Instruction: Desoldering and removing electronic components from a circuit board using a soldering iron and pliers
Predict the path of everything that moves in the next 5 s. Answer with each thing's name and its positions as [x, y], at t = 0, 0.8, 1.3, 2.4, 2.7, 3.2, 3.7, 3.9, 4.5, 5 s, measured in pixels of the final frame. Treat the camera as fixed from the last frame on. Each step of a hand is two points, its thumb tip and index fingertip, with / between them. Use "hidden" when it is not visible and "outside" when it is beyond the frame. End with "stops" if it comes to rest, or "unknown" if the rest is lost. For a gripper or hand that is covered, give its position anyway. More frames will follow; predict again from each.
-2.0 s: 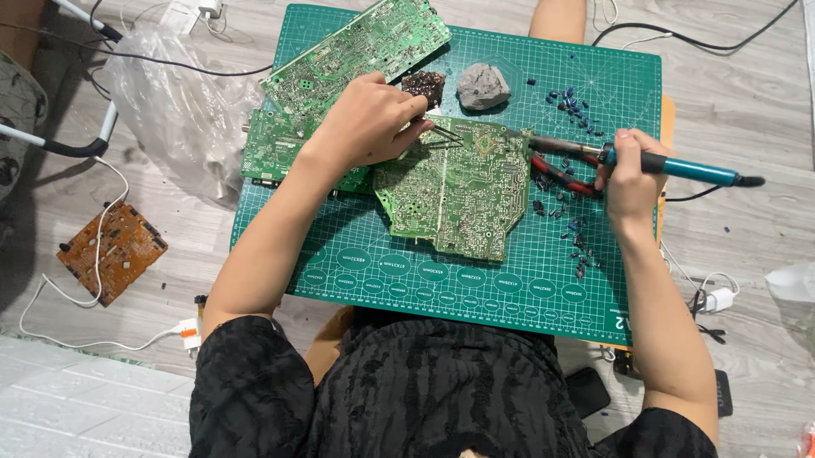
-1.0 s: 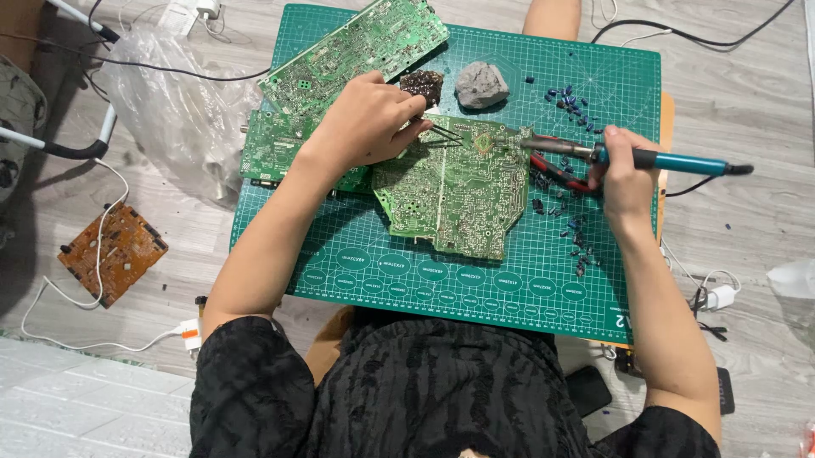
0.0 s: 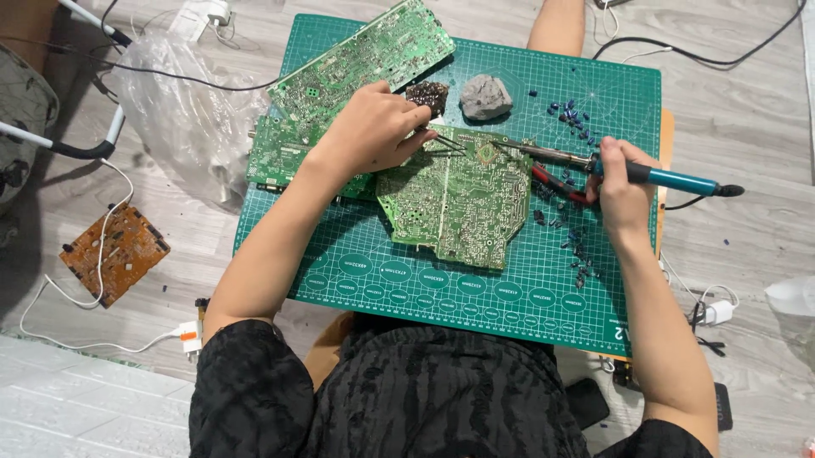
left hand: [433, 125]/[410, 127] [426, 128]/[420, 125] [426, 131]/[422, 124] [428, 132]/[421, 126] [430, 133]/[423, 127] [431, 131]/[422, 127] [429, 136]/[422, 128] [427, 137]/[422, 128] [425, 139]/[422, 127] [420, 140]/[421, 126]

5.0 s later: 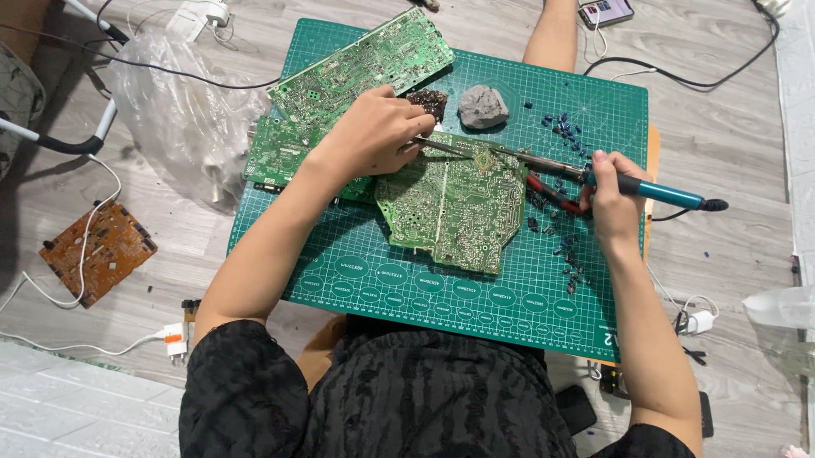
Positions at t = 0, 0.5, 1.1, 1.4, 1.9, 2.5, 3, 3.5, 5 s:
left hand: [417, 144]/[418, 130] [420, 147]/[410, 137] [423, 146]/[413, 138] [421, 142]/[411, 139] [422, 153]/[411, 148] [423, 151]/[416, 149] [421, 148]/[411, 144] [422, 148]/[411, 140] [417, 147]/[420, 137]

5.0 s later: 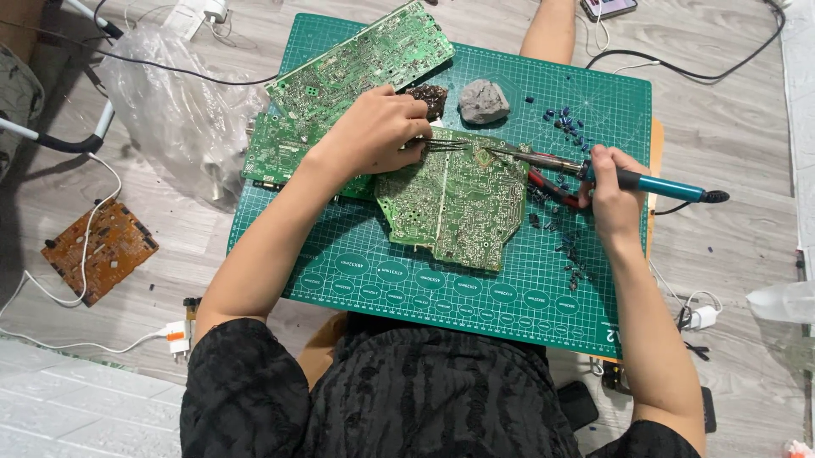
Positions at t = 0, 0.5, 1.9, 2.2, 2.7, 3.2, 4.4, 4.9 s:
left hand: [418, 143]/[420, 132] [419, 141]/[420, 130] [426, 126]/[420, 123] stops

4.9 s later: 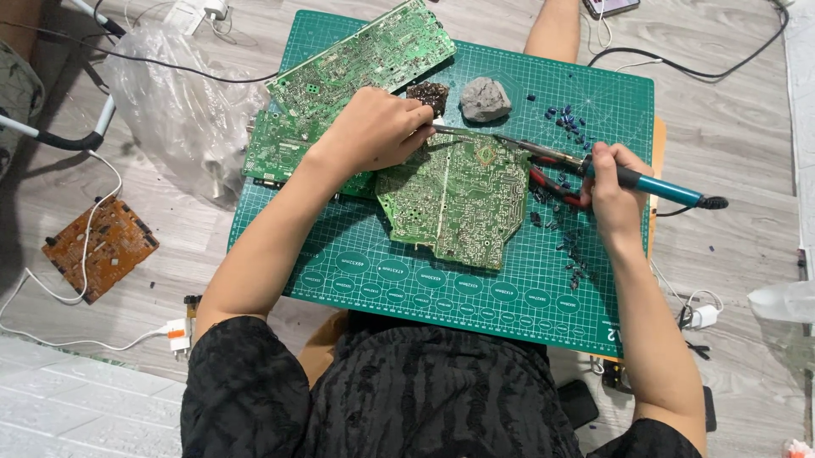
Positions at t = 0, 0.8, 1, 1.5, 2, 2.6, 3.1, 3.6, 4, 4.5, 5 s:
right hand: [598, 143]/[586, 176] [602, 142]/[588, 176] [601, 143]/[590, 177] [602, 145]/[586, 179] [600, 145]/[588, 179] [601, 146]/[590, 179] [600, 147]/[588, 181] [600, 149]/[590, 182] [602, 148]/[591, 183] [611, 149]/[601, 176] [612, 147]/[603, 174]

